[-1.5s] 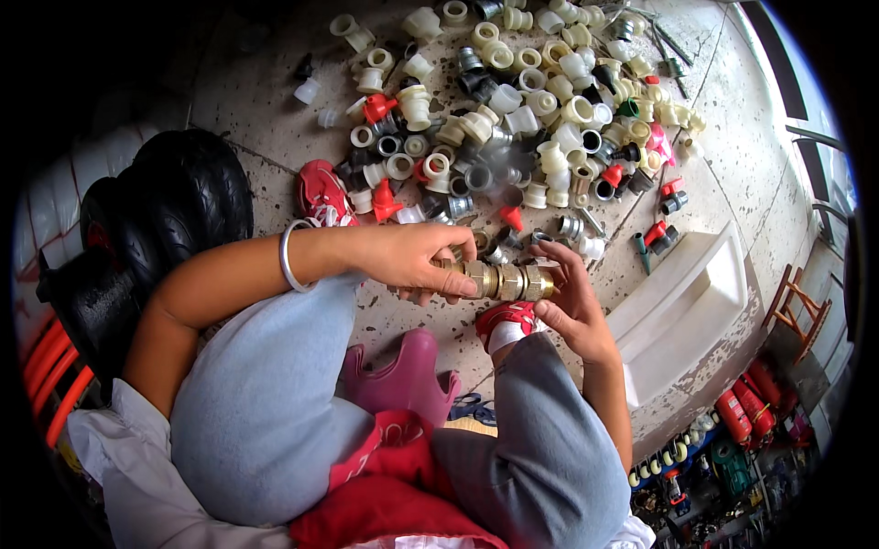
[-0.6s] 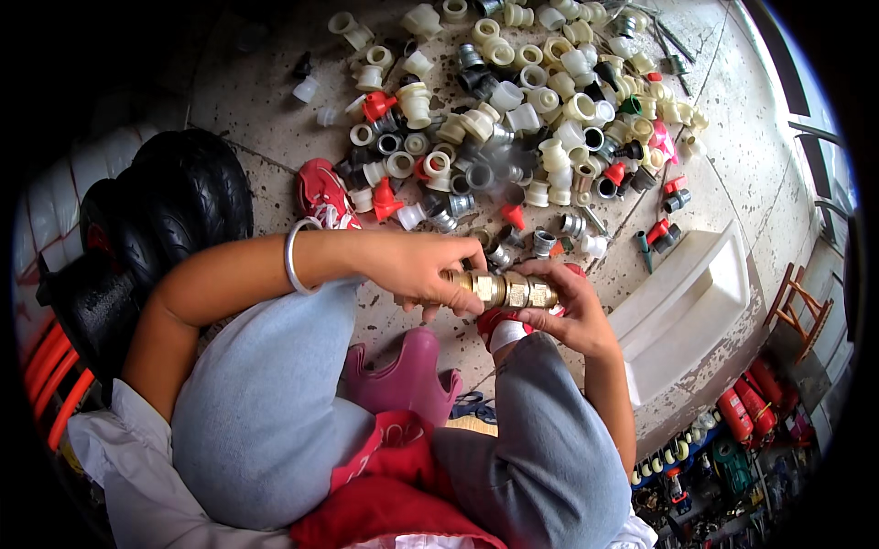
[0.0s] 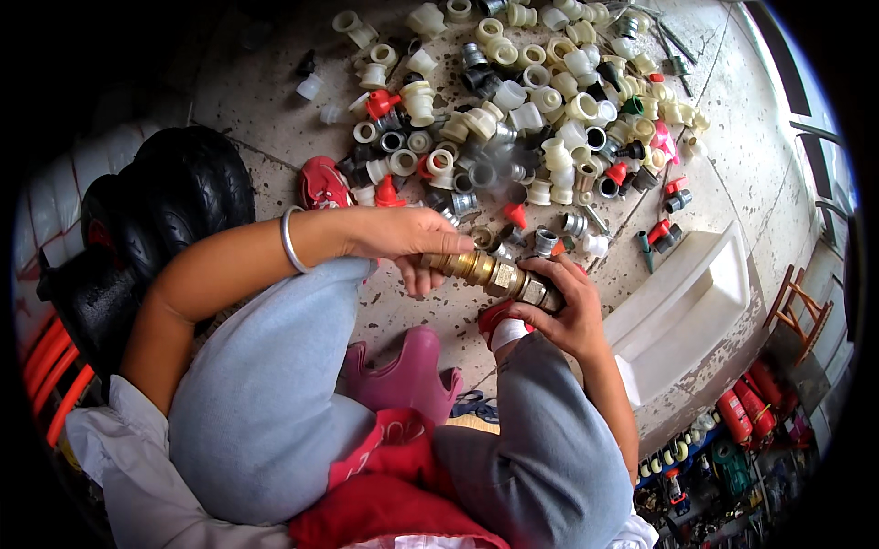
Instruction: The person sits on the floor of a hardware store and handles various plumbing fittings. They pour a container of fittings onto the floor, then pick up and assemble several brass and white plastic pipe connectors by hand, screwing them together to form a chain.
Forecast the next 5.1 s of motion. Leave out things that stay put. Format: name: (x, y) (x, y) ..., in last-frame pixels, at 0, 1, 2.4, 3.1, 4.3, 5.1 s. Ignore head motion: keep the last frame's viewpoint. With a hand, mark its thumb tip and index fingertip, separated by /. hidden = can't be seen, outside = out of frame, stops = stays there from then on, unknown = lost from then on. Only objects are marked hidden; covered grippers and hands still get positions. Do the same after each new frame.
brass connector chain: (494, 276) (512, 269) (509, 303) (492, 290) (496, 285) (499, 274)
left hand: (472, 251)/(460, 261) (468, 250)/(474, 241) (490, 323)/(516, 272) (463, 302)/(466, 264) (470, 307)/(458, 271) (471, 297)/(453, 257)
right hand: (517, 306)/(530, 268) (527, 303)/(550, 269) (531, 325)/(517, 279) (508, 296)/(503, 295) (515, 297)/(515, 271) (536, 296)/(538, 259)

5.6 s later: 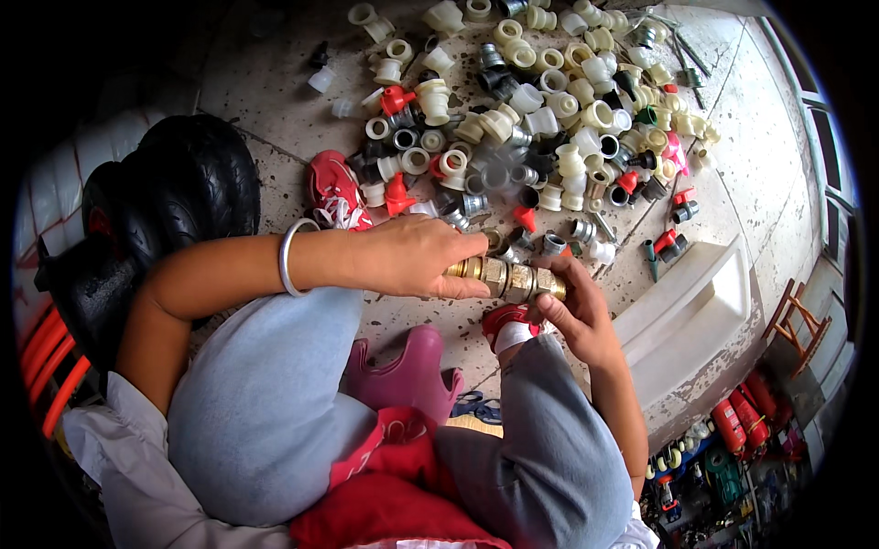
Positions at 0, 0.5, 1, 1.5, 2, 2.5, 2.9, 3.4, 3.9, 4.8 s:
brass connector chain: (505, 279) (515, 270) (532, 257) (526, 270) (528, 256) (546, 266) (640, 279) (650, 292) (650, 292) (621, 266)
white plastic connector: (574, 181) (574, 181) (574, 181) (574, 181) (574, 181) (574, 181) (574, 181) (574, 181) (577, 179) (469, 247)
left hand: (477, 300)/(465, 262) (484, 285)/(483, 235) (484, 259)/(492, 225) (497, 252)/(507, 213) (478, 262)/(490, 212) (464, 250)/(470, 235) (457, 251)/(460, 242) (462, 249)/(464, 240) (471, 247)/(471, 243) (488, 255)/(490, 252)
right hand: (538, 303)/(539, 268) (551, 286)/(544, 267) (576, 284)/(566, 260) (559, 296)/(560, 264) (574, 288)/(572, 259) (580, 295)/(593, 269) (640, 288)/(658, 288) (604, 259)/(613, 244) (565, 188)/(586, 168) (615, 280)/(631, 277)

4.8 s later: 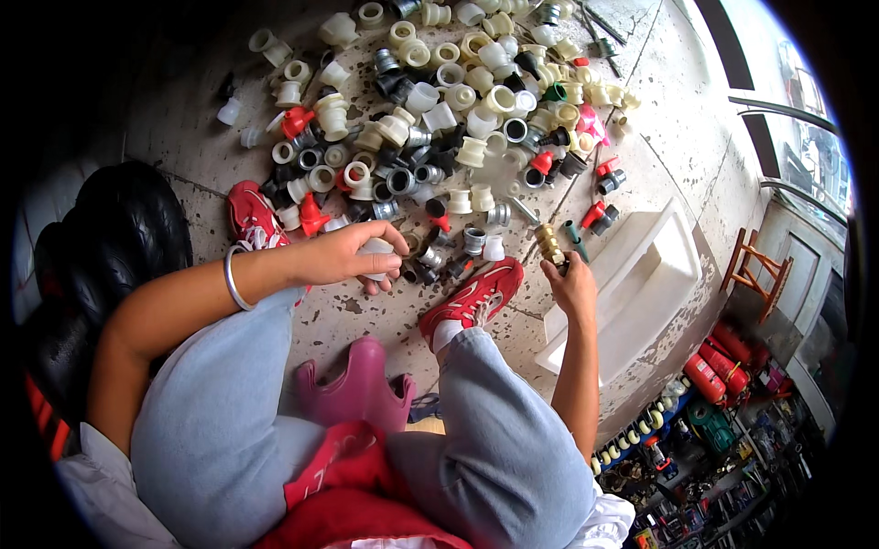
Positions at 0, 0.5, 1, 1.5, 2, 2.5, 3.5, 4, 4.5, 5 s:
brass connector chain: (552, 248) (588, 198) (581, 198) (565, 199) stops
white plastic connector: (375, 257) (367, 252) (385, 234) (386, 215) (393, 225) (386, 224) (387, 248) (385, 234) (389, 234) (385, 228)
white plastic connector: (481, 122) (481, 122) (481, 122) (463, 217) (440, 240) (434, 236) (429, 260) (441, 247) (438, 245) (436, 241)
left hand: (398, 261)/(404, 257) (389, 252)/(392, 247) (392, 220)/(411, 219) (390, 202)/(411, 197) (398, 224)/(397, 207) (391, 207)/(390, 219) (393, 223)/(386, 241) (395, 240)/(387, 216) (392, 226)/(389, 219) (393, 213)/(385, 216)
right hand: (548, 263)/(565, 258) (596, 209)/(604, 196) (515, 145)/(512, 121) (459, 238)/(484, 176) (433, 263)/(446, 215) (432, 261)/(446, 214) (431, 286)/(436, 233) (439, 266)/(450, 225) (429, 274)/(449, 219) (428, 273)/(448, 214)

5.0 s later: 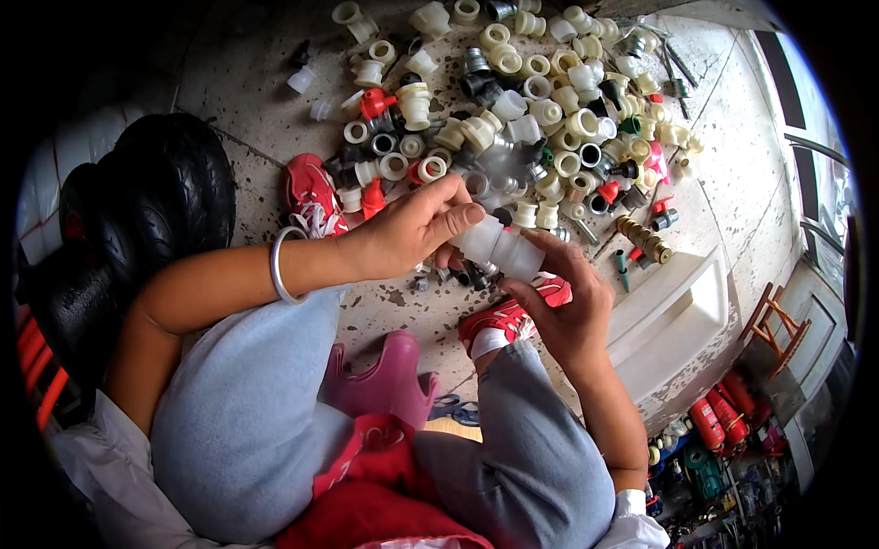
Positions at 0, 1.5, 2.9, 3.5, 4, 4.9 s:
white plastic connector: (479, 237) (498, 235) (485, 248) (469, 248) (503, 258) (557, 247)
white plastic connector: (519, 257) (531, 255) (517, 263) (503, 254) (521, 262) (573, 270)
left hand: (481, 222)/(467, 221) (475, 259)/(480, 220) (468, 271)/(475, 230) (477, 226)/(458, 217) (498, 274)/(500, 231) (560, 254)/(548, 220)
right hand: (503, 286)/(533, 232) (541, 253)/(529, 231) (538, 246)/(508, 250) (516, 245)/(499, 235) (544, 232)/(503, 248) (566, 289)/(567, 247)

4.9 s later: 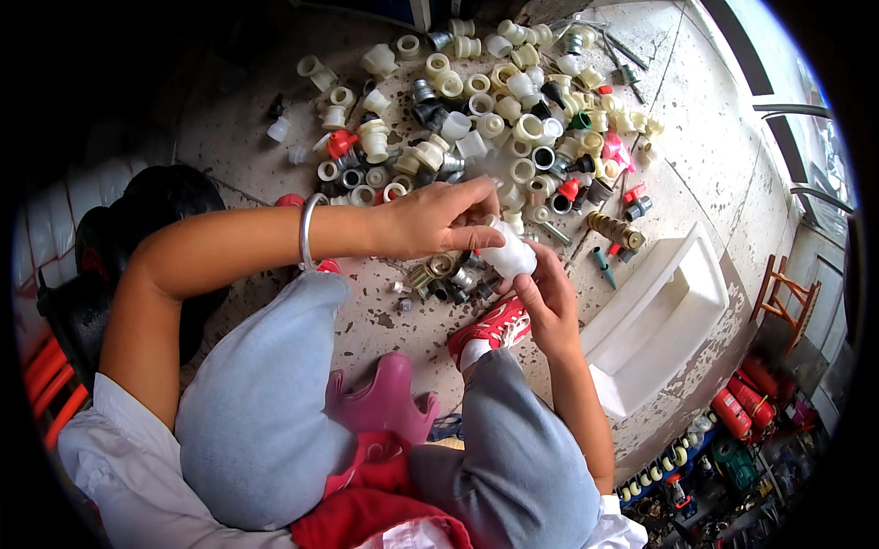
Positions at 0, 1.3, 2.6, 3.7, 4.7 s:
white plastic connector: (500, 243) (474, 231) (464, 254) (463, 258) (459, 265)
white plastic connector: (519, 262) (503, 242) (494, 264) (490, 265) (484, 271)
white plastic connector: (471, 145) (433, 214) (425, 243) (430, 246) (428, 256)
left hand: (497, 247)/(487, 220) (426, 202)/(441, 203) (420, 224)/(428, 253) (423, 254)/(430, 224) (420, 258)/(425, 244)
right hand: (515, 281)/(516, 244) (496, 258)/(513, 218) (480, 287)/(501, 240) (486, 277)/(494, 252) (481, 279)/(489, 256)

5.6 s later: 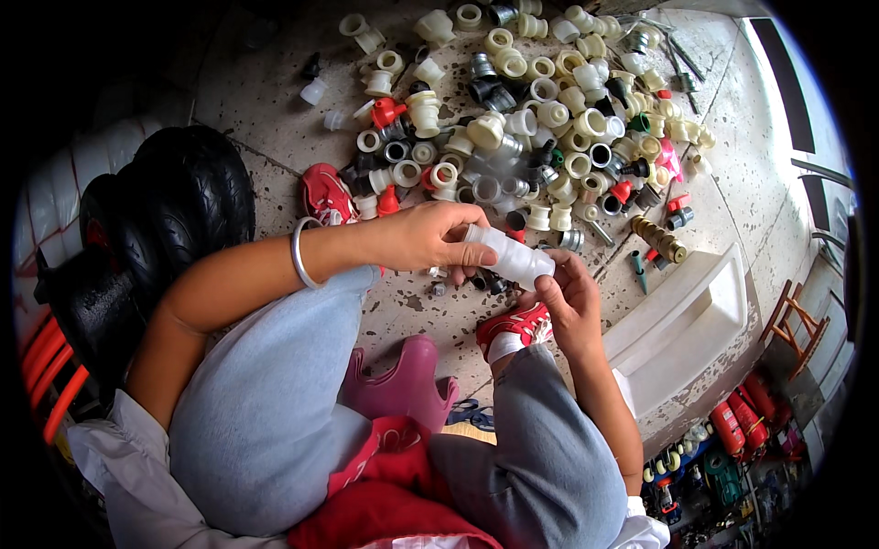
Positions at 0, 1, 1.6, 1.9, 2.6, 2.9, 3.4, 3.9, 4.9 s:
white plastic connector: (514, 261) (519, 278) (542, 270) (547, 267) (552, 274) (572, 264) (558, 267) (557, 267) (554, 275)
white plastic connector: (538, 270) (540, 294) (559, 290) (562, 288) (565, 294) (578, 289) (576, 287) (576, 285) (555, 299)
white plastic connector: (483, 247) (496, 263) (528, 251) (535, 246) (541, 254) (566, 240) (542, 247) (539, 249) (551, 251)
white plastic connector: (521, 122) (521, 122) (523, 118) (521, 131) (536, 150) stops
white plastic connector: (552, 113) (552, 113) (552, 113) (552, 113) (555, 115) (542, 166) (515, 210) (508, 228) (525, 211)
left hand: (491, 265)/(486, 248) (507, 294)/(501, 254) (513, 123)/(519, 113) (517, 115)/(519, 123) (537, 128)/(559, 116) (537, 172)/(545, 144) (516, 202)/(521, 199) (520, 216)/(511, 217) (515, 192)/(528, 199)
right hand: (542, 273)/(536, 260) (505, 303)/(521, 260) (534, 282)/(548, 257) (540, 278)/(552, 254) (548, 283)/(554, 260) (571, 276)/(570, 252) (550, 282)/(568, 248) (547, 286)/(567, 250) (540, 297)/(558, 247)

